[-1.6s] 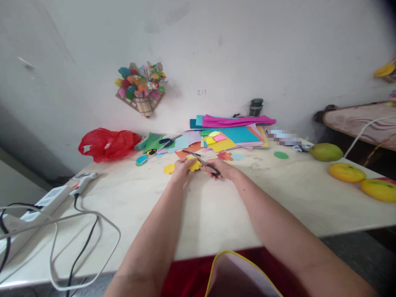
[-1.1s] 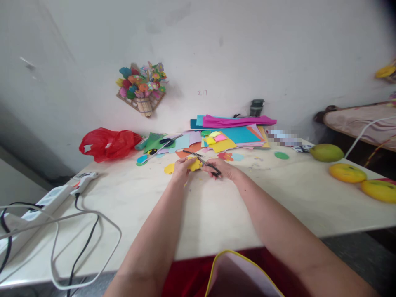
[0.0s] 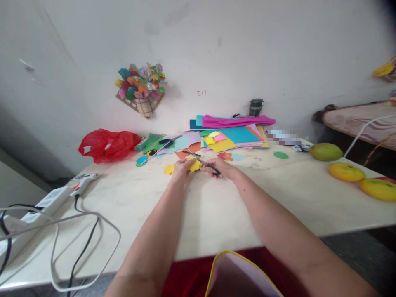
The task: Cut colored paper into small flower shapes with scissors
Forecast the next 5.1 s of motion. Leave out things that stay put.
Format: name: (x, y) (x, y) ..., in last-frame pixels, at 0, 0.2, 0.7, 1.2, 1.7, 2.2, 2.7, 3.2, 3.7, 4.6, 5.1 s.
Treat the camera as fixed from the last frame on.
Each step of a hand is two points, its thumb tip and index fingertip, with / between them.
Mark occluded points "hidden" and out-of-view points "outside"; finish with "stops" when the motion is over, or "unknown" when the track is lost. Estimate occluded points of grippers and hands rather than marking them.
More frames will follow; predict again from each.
black-handled scissors: (205, 163) (205, 163) (205, 164) (205, 163) (206, 163) (211, 155) (212, 155) (212, 157) (211, 157) (210, 164) (210, 164)
yellow paper flower: (195, 165) (195, 165) (195, 164) (195, 165) (195, 164) (199, 165) (203, 167) (201, 166) (195, 160) stops
left hand: (197, 159)/(196, 160) (197, 159)/(195, 160) (197, 159)/(196, 160) (197, 159)/(196, 160) (198, 159)/(195, 161) (205, 166)/(200, 163) (209, 169)/(204, 163) (207, 167)/(202, 165) (201, 160)/(198, 160) stops
right hand: (200, 172)/(205, 171) (200, 172)/(204, 171) (200, 171)/(205, 171) (201, 170)/(204, 170) (203, 169)/(208, 171) (205, 166)/(207, 159) (208, 163)/(209, 157) (207, 165)/(208, 158) (204, 164)/(210, 162) (206, 171)/(212, 171) (205, 171)/(211, 171)

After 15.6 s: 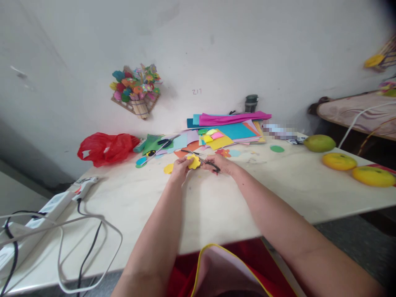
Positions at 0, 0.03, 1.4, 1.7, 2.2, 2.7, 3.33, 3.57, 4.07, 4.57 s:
black-handled scissors: (205, 162) (205, 162) (210, 152) (208, 153) (210, 151) (212, 150) (210, 151) (210, 151) stops
yellow paper flower: (194, 162) (194, 162) (198, 164) (200, 166) (201, 161) (199, 159) (203, 160) (202, 160) (179, 152) (169, 166)
left hand: (195, 159)/(191, 162) (195, 159)/(192, 162) (199, 161)/(195, 162) (201, 163)/(197, 164) (201, 164)/(196, 163) (196, 160)/(194, 161) (192, 159)/(197, 159) (191, 156)/(196, 159) (176, 150)/(175, 155) (167, 161)/(167, 163)
right hand: (200, 167)/(205, 167) (200, 168)/(205, 167) (204, 161)/(206, 155) (204, 163)/(205, 155) (206, 159)/(207, 152) (203, 156)/(208, 152) (204, 159)/(206, 152) (204, 159)/(206, 151) (203, 155)/(209, 152) (205, 156)/(210, 155)

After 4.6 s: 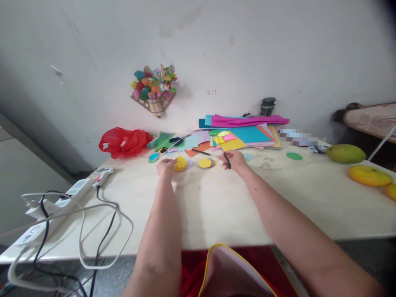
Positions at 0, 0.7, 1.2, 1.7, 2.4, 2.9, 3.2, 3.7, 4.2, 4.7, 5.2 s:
black-handled scissors: (224, 153) (224, 155) (226, 154) (225, 159) (225, 162) stops
yellow paper circle: (205, 163) (205, 163) (205, 163) (205, 163) (205, 163) (205, 163) (208, 163) (208, 162) (210, 155) (206, 161) (196, 156)
left hand: (178, 159)/(177, 161) (204, 162)/(197, 163) (208, 167)/(200, 162) (206, 168)/(203, 165) (209, 169)/(205, 159) (208, 168)/(205, 160) (208, 168)/(205, 161) (207, 169)/(205, 160) (203, 153)/(206, 163) (207, 158)/(206, 160) (194, 155)/(196, 155)
right hand: (216, 157)/(221, 156) (222, 159)/(223, 159) (223, 160)/(224, 160) (223, 165)/(226, 163) (226, 167)/(225, 165) (212, 169)/(210, 158) (211, 167)/(210, 164) (213, 160)/(210, 160) (215, 156)/(212, 156) (222, 154)/(218, 151) (245, 159)/(243, 155)

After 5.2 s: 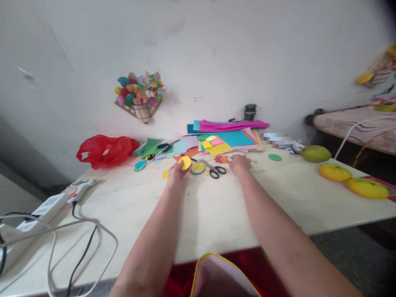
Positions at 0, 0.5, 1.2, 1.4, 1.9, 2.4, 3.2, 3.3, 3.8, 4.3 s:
yellow paper circle: (184, 163) (196, 163) (207, 167) (207, 166) (199, 171) (196, 172) (200, 173) stops
light blue paper flower: (231, 159) (231, 159) (235, 158) (229, 159) (210, 161) (195, 167) (199, 170) stops
left hand: (183, 161)/(184, 161) (194, 160)/(193, 161) (204, 163)/(205, 168) (207, 162)/(206, 167) (196, 168)/(198, 168) (191, 168)/(194, 167) (199, 170)/(199, 168) (200, 170)/(199, 167) (202, 172)/(199, 169) (204, 179)/(202, 171)
right hand: (232, 162)/(231, 159) (231, 162)/(231, 158) (234, 158)/(233, 159) (237, 154)/(235, 156) (214, 158)/(210, 158) (203, 169)/(198, 171) (203, 163)/(205, 169) (201, 165)/(206, 171) (201, 168)/(207, 170) (201, 167)/(207, 169)

